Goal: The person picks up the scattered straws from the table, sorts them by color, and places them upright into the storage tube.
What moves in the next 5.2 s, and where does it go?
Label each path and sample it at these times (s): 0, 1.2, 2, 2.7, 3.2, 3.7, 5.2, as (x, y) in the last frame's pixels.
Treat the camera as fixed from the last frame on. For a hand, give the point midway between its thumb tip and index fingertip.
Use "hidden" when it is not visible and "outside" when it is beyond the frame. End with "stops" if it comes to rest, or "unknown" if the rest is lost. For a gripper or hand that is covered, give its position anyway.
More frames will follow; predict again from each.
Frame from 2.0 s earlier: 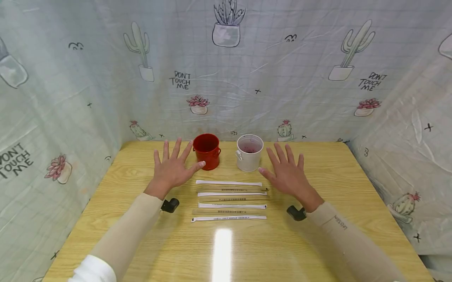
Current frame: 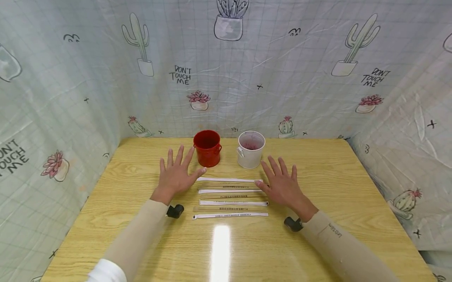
left hand: (197, 158) (195, 144) (196, 133) (199, 135) stops

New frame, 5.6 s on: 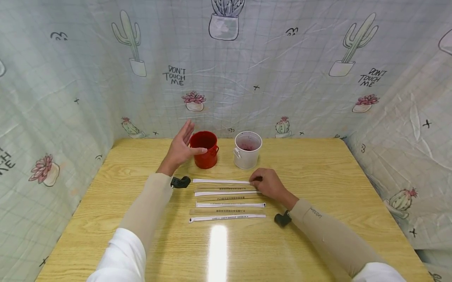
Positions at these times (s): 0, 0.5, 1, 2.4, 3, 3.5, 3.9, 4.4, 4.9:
white paper-wrapped straw: (225, 182) (226, 182) (227, 185) (214, 160) (211, 149) (204, 143) (199, 132) (192, 111) (195, 108)
right hand: (249, 183) (249, 184) (253, 187) (239, 167) (231, 161) (223, 156) (217, 149) (208, 138) (203, 137)

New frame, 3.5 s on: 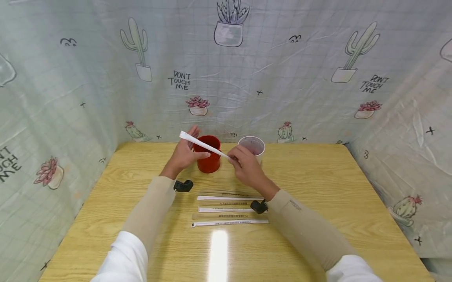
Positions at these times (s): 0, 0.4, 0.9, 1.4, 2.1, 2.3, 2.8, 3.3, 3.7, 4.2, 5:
white paper-wrapped straw: (208, 146) (203, 136) (197, 115) (199, 112) (202, 133) stops
right hand: (227, 160) (220, 153) (212, 142) (207, 141) (208, 142) (212, 144) (223, 168) (243, 190) (251, 201) stops

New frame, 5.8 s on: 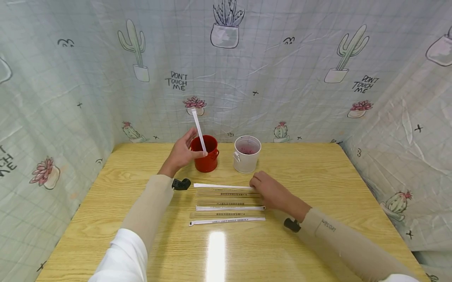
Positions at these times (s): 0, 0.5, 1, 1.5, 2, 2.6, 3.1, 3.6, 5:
white paper-wrapped straw: (225, 186) (214, 172) (205, 153) (200, 140) (194, 132) (201, 114) (200, 131) stops
right hand: (252, 190) (239, 177) (225, 164) (215, 153) (207, 146) (205, 139) (207, 140) (211, 147) (245, 211)

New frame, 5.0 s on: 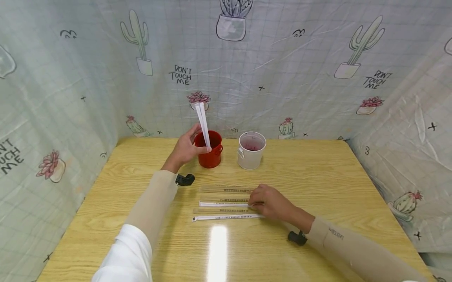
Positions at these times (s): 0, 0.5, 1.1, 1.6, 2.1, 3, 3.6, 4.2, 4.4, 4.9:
white paper-wrapped straw: (233, 204) (232, 204) (231, 209) (229, 202) (224, 190) (215, 171) (211, 139) (203, 120) (201, 116) (210, 107)
right hand: (249, 209) (249, 211) (252, 208) (253, 202) (249, 189) (231, 170) (221, 152) (212, 137) (211, 134) (210, 128)

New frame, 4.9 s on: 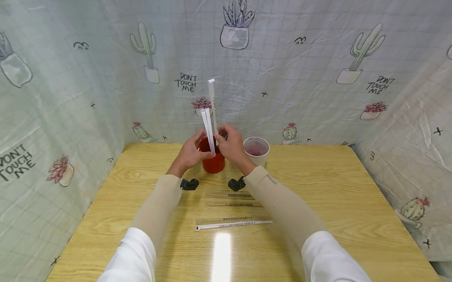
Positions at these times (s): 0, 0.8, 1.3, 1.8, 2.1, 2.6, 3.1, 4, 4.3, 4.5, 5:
white paper-wrapped straw: (214, 112) (214, 131) stops
white paper-wrapped straw: (234, 225) (234, 225) (234, 225) (234, 225) (234, 225) (232, 227) (231, 228) (229, 200) (227, 186) (225, 178) (220, 161)
right hand: (214, 133) (222, 144) (239, 183) (251, 217) (251, 223) (251, 225) (258, 222) (246, 195) (241, 185) (237, 178) (228, 163)

